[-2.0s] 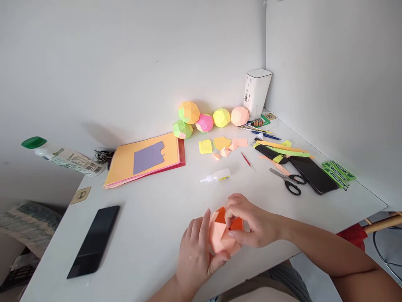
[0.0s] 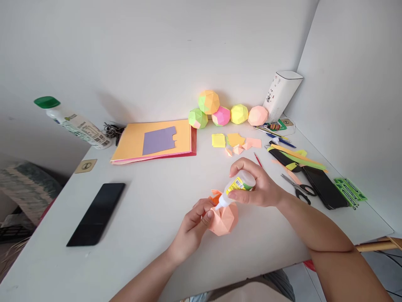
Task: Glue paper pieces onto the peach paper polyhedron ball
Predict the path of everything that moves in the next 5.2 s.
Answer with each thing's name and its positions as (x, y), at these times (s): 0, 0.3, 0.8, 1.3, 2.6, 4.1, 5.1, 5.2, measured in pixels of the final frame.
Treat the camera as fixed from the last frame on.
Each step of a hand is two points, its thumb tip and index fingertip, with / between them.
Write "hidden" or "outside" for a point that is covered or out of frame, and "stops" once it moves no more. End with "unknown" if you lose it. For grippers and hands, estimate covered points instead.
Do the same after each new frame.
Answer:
peach paper polyhedron ball with open top: (222, 215) (223, 215) (223, 216) (223, 216) (223, 223) (225, 227) (224, 224) (223, 224)
small glue bottle with yellow label: (236, 188) (238, 191) (239, 199) (240, 204) (241, 207) (250, 211) (235, 188) (235, 188)
left hand: (213, 209)/(213, 223) (213, 209)/(213, 224) (213, 209)/(217, 222) (213, 209)/(219, 215) (210, 208)/(218, 209) (215, 214)/(220, 227) (215, 212)/(212, 228) (215, 213)/(213, 228)
right hand: (230, 197)/(235, 179) (229, 202)/(234, 184) (230, 214)/(234, 195) (233, 220)/(234, 203) (253, 205)/(245, 224) (254, 219)/(245, 218) (232, 190)/(235, 182) (231, 189)/(235, 181)

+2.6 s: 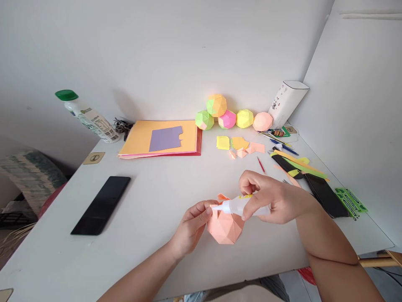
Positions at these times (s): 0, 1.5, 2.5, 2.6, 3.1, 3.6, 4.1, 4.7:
small glue bottle with yellow label: (246, 206) (254, 209) (241, 187) (241, 188) (240, 188) (240, 188) (239, 188) (238, 185)
left hand: (214, 207)/(221, 208) (218, 213)/(222, 226) (218, 211)/(214, 226) stops
right hand: (256, 206)/(248, 223) (257, 219)/(249, 217) (237, 190)/(240, 182) (236, 189)/(240, 182) (236, 189)/(239, 181) (236, 190)/(238, 183) (234, 187)/(238, 178) (233, 183)/(235, 177)

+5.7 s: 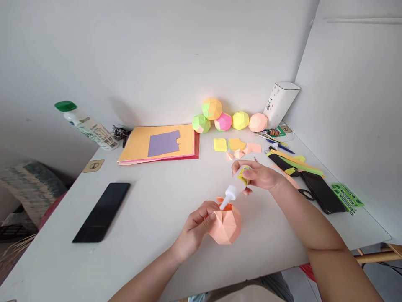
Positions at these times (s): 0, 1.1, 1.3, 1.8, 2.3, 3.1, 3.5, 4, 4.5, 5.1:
small glue bottle with yellow label: (237, 183) (241, 172) stops
left hand: (216, 212)/(218, 225) (217, 219)/(220, 232) (220, 225)/(223, 235) (222, 231)/(226, 241) (222, 229)/(228, 238) (223, 232)/(232, 239) (221, 230)/(226, 238) (220, 230)/(225, 240) (221, 234)/(225, 244) (221, 232)/(227, 244)
right hand: (241, 174)/(237, 174) (247, 187)/(257, 196) (233, 224)/(228, 220) (232, 230)/(227, 226) (236, 228)/(239, 230) (234, 228)/(230, 229) (235, 223)/(234, 231) (237, 230)/(236, 232) (237, 234)/(240, 238) (237, 234)/(243, 241)

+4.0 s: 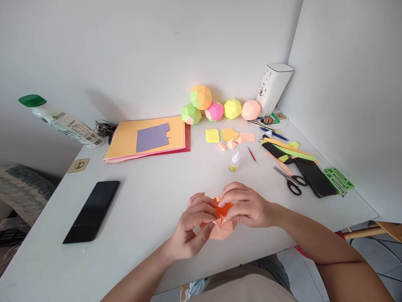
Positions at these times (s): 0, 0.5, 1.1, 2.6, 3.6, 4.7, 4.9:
peach paper polyhedron ball with open top: (220, 219) (220, 219) (219, 219) (210, 213) (208, 210) stops
left hand: (211, 221)/(216, 230) (213, 225)/(217, 234) (212, 222)/(218, 233) (215, 236)/(218, 245) (214, 231)/(215, 240) (212, 233)/(218, 236) (212, 236)/(218, 238)
right hand: (228, 220)/(228, 222) (228, 223)/(232, 227) (228, 224)/(234, 230) (233, 221)/(239, 231) (227, 228)/(235, 230) (235, 218)/(237, 230) (236, 218)/(238, 231)

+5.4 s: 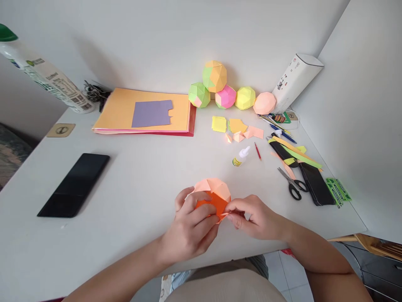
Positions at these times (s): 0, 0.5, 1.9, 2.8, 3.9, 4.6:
peach paper polyhedron ball with open top: (210, 200) (215, 203) (214, 204) (215, 209) (218, 201) (218, 198)
left hand: (215, 216)/(218, 223) (219, 213)/(218, 223) (216, 211)/(211, 227) (214, 214)/(211, 230) (223, 223)/(204, 177) (207, 204)/(204, 169)
right hand: (230, 217)/(228, 222) (224, 216)/(229, 222) (222, 212)/(229, 224) (223, 213)/(239, 227) (227, 203)/(238, 218) (238, 188)/(221, 183)

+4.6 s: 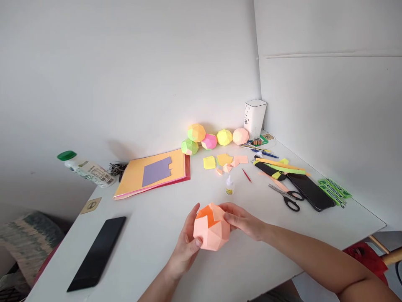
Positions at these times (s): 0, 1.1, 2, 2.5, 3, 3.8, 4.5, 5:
peach paper polyhedron ball with open top: (212, 227) (203, 239) (212, 240) (212, 241) (215, 243) (215, 239) (216, 228) (217, 229)
left hand: (200, 235)/(199, 204) (182, 216)/(208, 210) (199, 227)/(205, 212) (214, 254)/(215, 238) (213, 251)/(221, 248) (217, 252)/(220, 250) (210, 240)/(215, 240) (208, 240)/(212, 245)
right hand: (222, 212)/(213, 213) (225, 246)/(214, 214) (221, 237)/(225, 239) (230, 256)/(214, 240) (224, 257)/(225, 251) (221, 250)/(223, 249) (239, 193)/(241, 185) (228, 194)/(229, 183)

